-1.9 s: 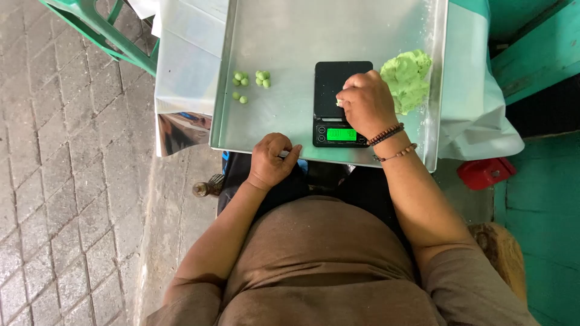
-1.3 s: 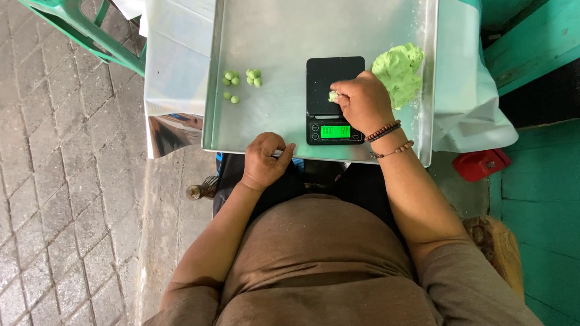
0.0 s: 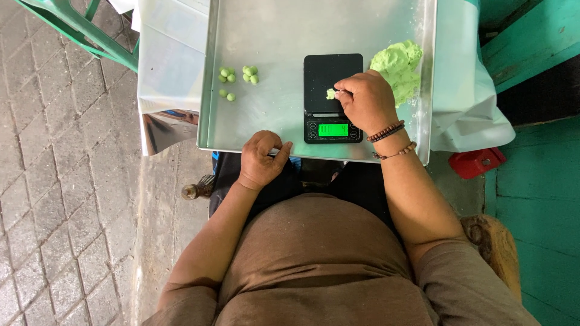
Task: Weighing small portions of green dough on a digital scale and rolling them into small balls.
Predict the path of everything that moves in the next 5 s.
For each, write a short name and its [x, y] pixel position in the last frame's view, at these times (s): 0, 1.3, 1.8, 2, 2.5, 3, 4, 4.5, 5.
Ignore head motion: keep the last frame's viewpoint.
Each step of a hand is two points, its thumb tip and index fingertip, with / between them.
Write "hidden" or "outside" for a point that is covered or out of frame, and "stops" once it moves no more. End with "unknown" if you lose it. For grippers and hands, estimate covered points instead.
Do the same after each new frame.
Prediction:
small green dough piece: [331, 93] hidden [270, 130] [276, 130] hidden hidden hidden hidden hidden
left hand: [290, 141]/[279, 149] [275, 102]/[285, 92] [248, 100]/[274, 96] [258, 101]/[284, 100] [293, 98]/[301, 81] [330, 190]/[330, 102] [367, 199]/[385, 122] [355, 166]/[360, 103] [361, 175]/[367, 107]
right hand: [341, 92]/[337, 90] [291, 135]/[284, 134] [401, 79]/[398, 78] [411, 85]/[406, 87] [378, 54]/[374, 45] [340, 158]/[328, 88] [386, 96]/[328, 71] [356, 123]/[310, 87] [375, 190]/[388, 124]

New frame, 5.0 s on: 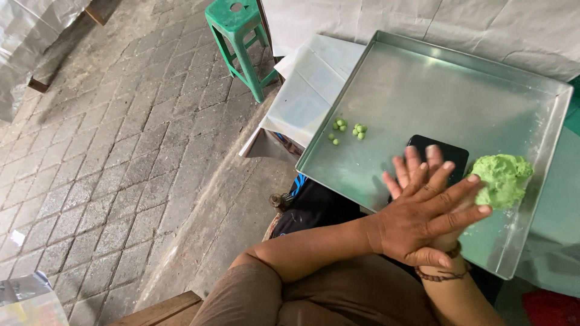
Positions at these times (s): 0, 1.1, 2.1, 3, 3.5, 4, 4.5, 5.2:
left hand: [445, 243]/[471, 187] [449, 258]/[481, 202] [449, 259]/[476, 204] [441, 217]/[452, 167] [443, 230]/[461, 176] [443, 230]/[461, 172] [438, 234]/[457, 181] [439, 231]/[453, 172]
right hand: [454, 263]/[485, 210] [483, 193]/[436, 147] [481, 186]/[433, 142] [465, 175]/[418, 136] [450, 246]/[476, 193] [471, 177]/[422, 145] [472, 175]/[423, 142] [461, 168]/[413, 138]

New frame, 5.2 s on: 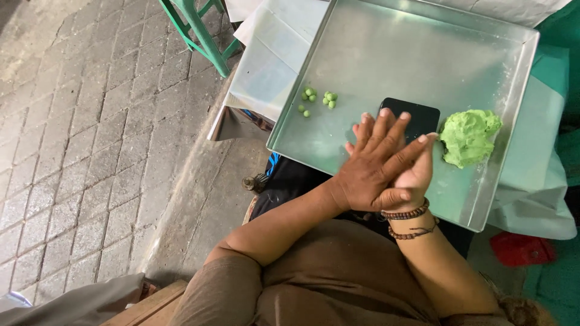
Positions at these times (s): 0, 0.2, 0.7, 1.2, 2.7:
left hand: [414, 201]/[425, 139] [410, 185]/[418, 123] [386, 161]/[377, 97] [380, 157]/[380, 145] [292, 113]/[294, 116]
right hand: [433, 135]/[384, 107] [408, 137]/[366, 113] [366, 145]/[344, 123] [394, 136]/[367, 127] [380, 136]/[364, 124]

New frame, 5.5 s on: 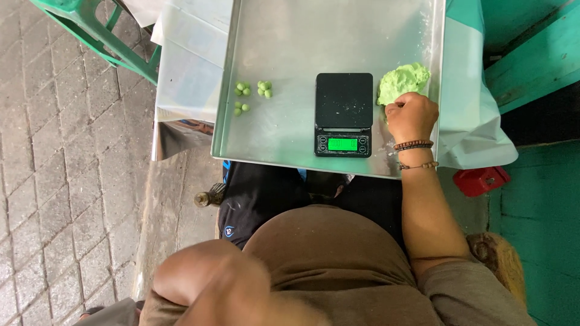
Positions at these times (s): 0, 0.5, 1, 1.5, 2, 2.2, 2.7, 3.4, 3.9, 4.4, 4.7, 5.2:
small green dough piece: hidden hidden [402, 98] [349, 111] [350, 112] [350, 112] [350, 112] [350, 112] [350, 112] [349, 111] [349, 114] [349, 108]
right hand: [394, 107]/[395, 107] [398, 113]/[399, 102] [401, 104]/[398, 96] [354, 112]/[349, 106] [377, 104]/[372, 97] [394, 110]/[398, 103] [399, 111]/[397, 106] [400, 103]/[397, 98] [361, 108]/[354, 103] [352, 108]/[349, 106] [352, 113]/[347, 108] [354, 111]/[354, 107]

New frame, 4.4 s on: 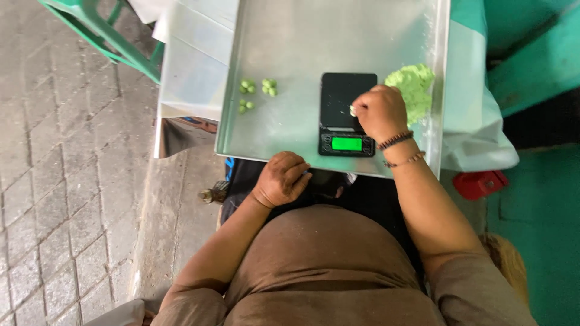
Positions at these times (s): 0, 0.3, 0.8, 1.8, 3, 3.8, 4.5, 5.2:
left hand: [311, 172]/[308, 165] [309, 173]/[307, 166] [304, 147]/[301, 137] [297, 119]/[311, 116] [316, 124]/[326, 120] [299, 112]/[301, 104] [381, 217]/[397, 149] [384, 200]/[396, 134]
right hand: [356, 108]/[354, 106] [356, 113]/[351, 108] [358, 110]/[358, 107] [390, 98]/[401, 90] [382, 116]/[383, 110] [320, 160]/[310, 130] [400, 142]/[371, 93] [409, 122]/[358, 82]

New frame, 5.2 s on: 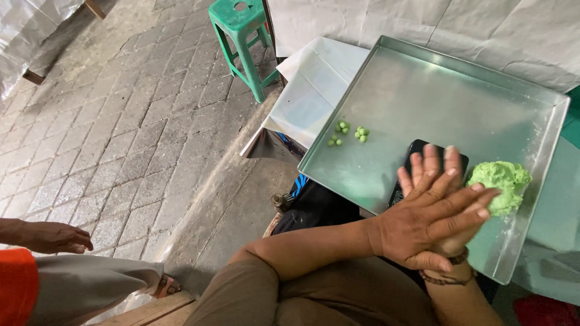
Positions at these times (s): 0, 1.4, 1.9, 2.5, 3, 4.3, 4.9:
left hand: [448, 262]/[480, 206] [442, 259]/[469, 205] [440, 231]/[456, 180] [447, 257]/[476, 205] [443, 245]/[465, 188] [442, 247]/[466, 191] [446, 253]/[467, 195]
right hand: [502, 196]/[460, 148] [490, 189]/[441, 152] [454, 230]/[455, 184] [490, 189]/[434, 149] [445, 183]/[413, 152] [447, 190]/[427, 155] [474, 181]/[418, 150]

